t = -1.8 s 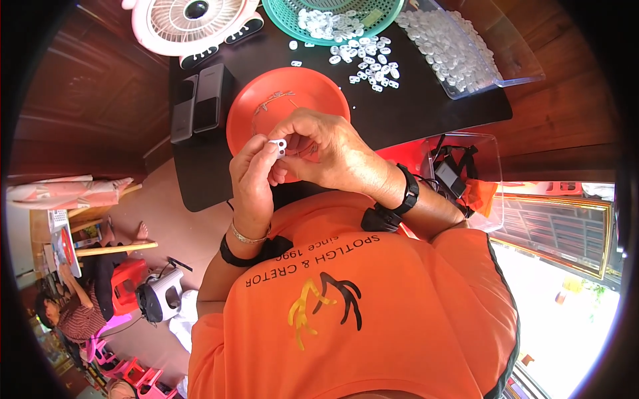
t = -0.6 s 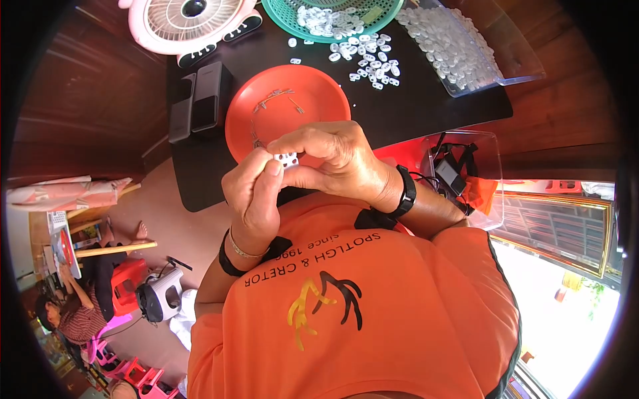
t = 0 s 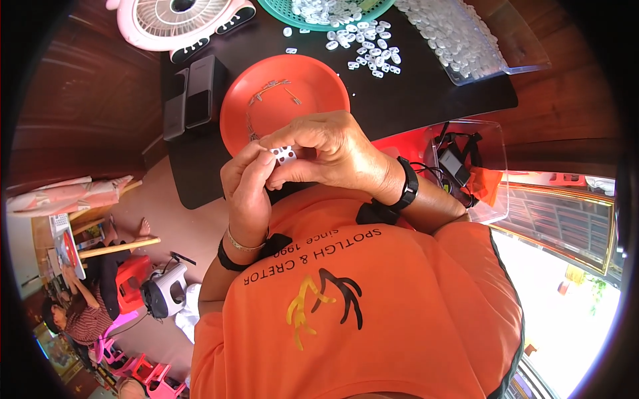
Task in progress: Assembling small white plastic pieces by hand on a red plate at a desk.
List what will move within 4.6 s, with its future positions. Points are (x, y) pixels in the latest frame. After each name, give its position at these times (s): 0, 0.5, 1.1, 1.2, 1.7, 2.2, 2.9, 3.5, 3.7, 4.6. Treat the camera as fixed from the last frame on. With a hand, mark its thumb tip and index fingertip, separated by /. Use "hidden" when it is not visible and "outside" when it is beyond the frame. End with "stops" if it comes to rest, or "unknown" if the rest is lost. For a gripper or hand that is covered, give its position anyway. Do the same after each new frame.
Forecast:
right hand: (276, 183)/(266, 148) (279, 180)/(273, 150) (281, 179)/(272, 149) (284, 175)/(273, 145) (282, 169)/(267, 144) (284, 171)/(274, 145) (283, 166)/(274, 141) (286, 175)/(280, 151) (284, 175)/(280, 151) (283, 185)/(274, 153)

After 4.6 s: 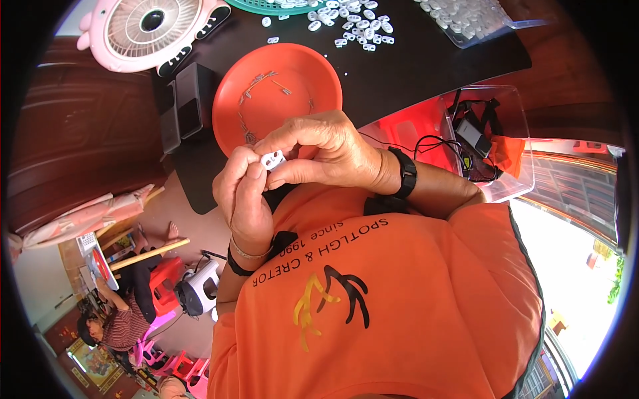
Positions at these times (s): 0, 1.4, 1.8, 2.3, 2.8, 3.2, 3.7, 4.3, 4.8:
green plastic basket: (278, 4) (278, 4) (278, 4) (278, 4) (278, 4) (278, 4) (278, 4) (278, 4) outside
white plastic cord lock: (273, 160) outside hidden hidden hidden hidden hidden hidden hidden
bunch of white plastic pieces: outside outside outside outside outside outside (315, 3) outside outside
left hand: (251, 165)/(265, 170) (253, 161)/(271, 166) (235, 165)/(250, 168) (233, 168)/(246, 172) (235, 164)/(248, 169) (235, 164)/(249, 169) (242, 168)/(255, 173) (248, 166)/(262, 172) (250, 170)/(263, 175)

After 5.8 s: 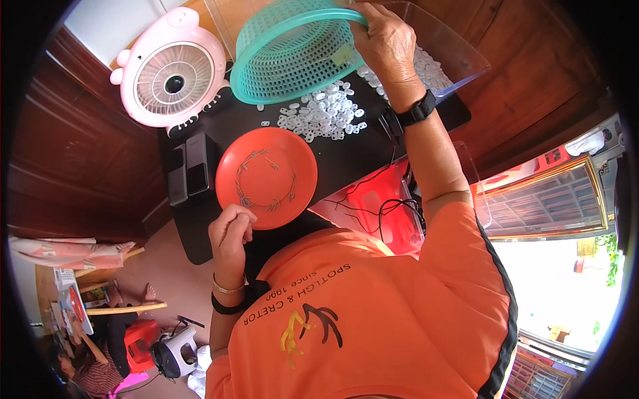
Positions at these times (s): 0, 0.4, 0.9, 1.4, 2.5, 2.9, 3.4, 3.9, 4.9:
green plastic basket: (298, 52) (272, 50) (265, 72) (276, 28) (281, 44) (280, 65) stops
white two-hole plastic insert: hidden hidden hidden hidden hidden hidden hidden (292, 196) (244, 219)
left hand: (243, 215)/(254, 222) (244, 209)/(254, 216) (252, 220)/(261, 227) (252, 226)/(262, 233) (262, 230)/(269, 237) (265, 222)/(270, 218) (266, 223)/(273, 223) (275, 202)/(292, 206) (240, 220)/(248, 225)
right hand: (362, 23)/(351, 4) (325, 23)/(315, 8) (311, 36)/(302, 25) outside (318, 16)/(322, 2) (348, 113)/(349, 108) (348, 146)/(347, 140) (312, 197)/(301, 186) (278, 162)/(281, 158)

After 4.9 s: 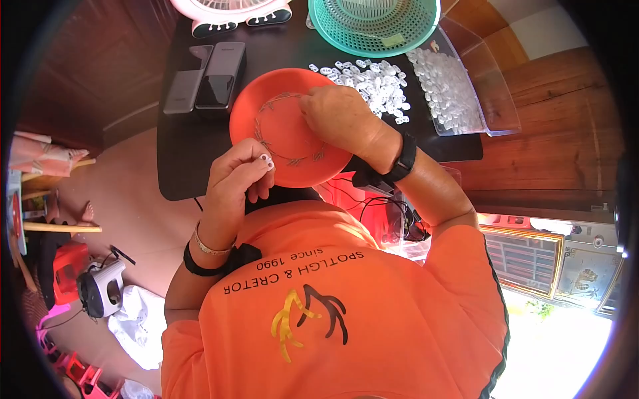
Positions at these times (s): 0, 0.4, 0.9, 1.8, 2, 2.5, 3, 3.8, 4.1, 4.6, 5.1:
white two-hole plastic insert: (267, 162) (272, 161) (278, 160) (291, 146) (293, 149) (293, 154) (294, 156) (294, 156) (286, 162) (291, 160) (293, 162)
small metal spring: hidden hidden hidden hidden (300, 144) (300, 150) (296, 153) (299, 152) (292, 158) (299, 155) (302, 157)
right hand: (310, 113)/(313, 110) (311, 110)/(312, 104) (321, 107)/(317, 109) (313, 128)/(309, 135) (308, 139)/(299, 144) (305, 148)/(302, 151) (301, 152)/(306, 157) (303, 153)/(303, 156) (301, 160)/(307, 159) (382, 90)/(385, 84) (375, 89)/(375, 87)

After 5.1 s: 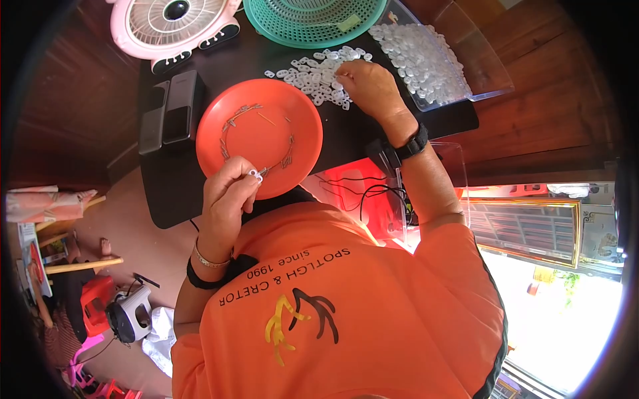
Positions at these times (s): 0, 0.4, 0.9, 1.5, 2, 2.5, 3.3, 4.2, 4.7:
white two-hole plastic insert: (256, 176) (249, 170) (235, 167) (234, 163) (240, 163) (243, 161) (253, 169) (251, 173) (254, 179)
small metal spring: (264, 170) (256, 164) (248, 160) (239, 155) (245, 156) (247, 155) hidden hidden hidden
white oval plastic shell: (336, 77) (301, 112) (245, 157) (255, 145) (250, 145) (252, 147) (253, 161) (251, 168) (253, 174)
left hand: (252, 175)/(254, 188) (242, 166)/(251, 178) (223, 166)/(237, 172) (226, 163)/(234, 173) (235, 162)/(239, 175) (240, 161)/(242, 174) (245, 158)/(253, 174) (234, 162)/(243, 184) (237, 169)/(243, 186)
right hand: (340, 78)/(342, 76) (310, 112)/(299, 102) (256, 163)/(248, 156) (265, 141)/(256, 134) (261, 143)/(251, 137) (263, 148)/(254, 141) (259, 179)/(251, 157) (251, 185)/(252, 164) (251, 195)/(242, 167)

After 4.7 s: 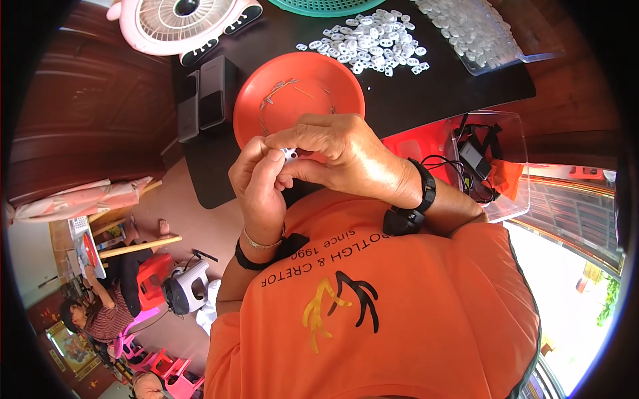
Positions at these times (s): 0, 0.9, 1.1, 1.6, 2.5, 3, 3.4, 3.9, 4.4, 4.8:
white two-hole plastic insert: (290, 157) (290, 158) (296, 150) (304, 154) hidden hidden hidden hidden hidden hidden
white oval plastic shell: (289, 152) (290, 156) (296, 147) (304, 151) hidden hidden hidden hidden hidden hidden
left hand: (272, 148)/(280, 164) (272, 153)/(284, 163) (274, 146)/(280, 168) (278, 152)/(288, 166) (248, 157)/(263, 169) (253, 171)/(268, 184) (243, 187)/(260, 200) (244, 199)/(260, 212) (218, 197)/(235, 205) (198, 203)/(211, 212)
right hand: (288, 173)/(274, 146) (290, 168)/(290, 158) (291, 168)/(287, 152) (292, 172)/(286, 153) (453, 80)/(453, 74) (497, 82)/(493, 81) (483, 73)/(483, 72) (462, 69)/(466, 64) (473, 103)/(476, 98) (480, 142)/(481, 134)

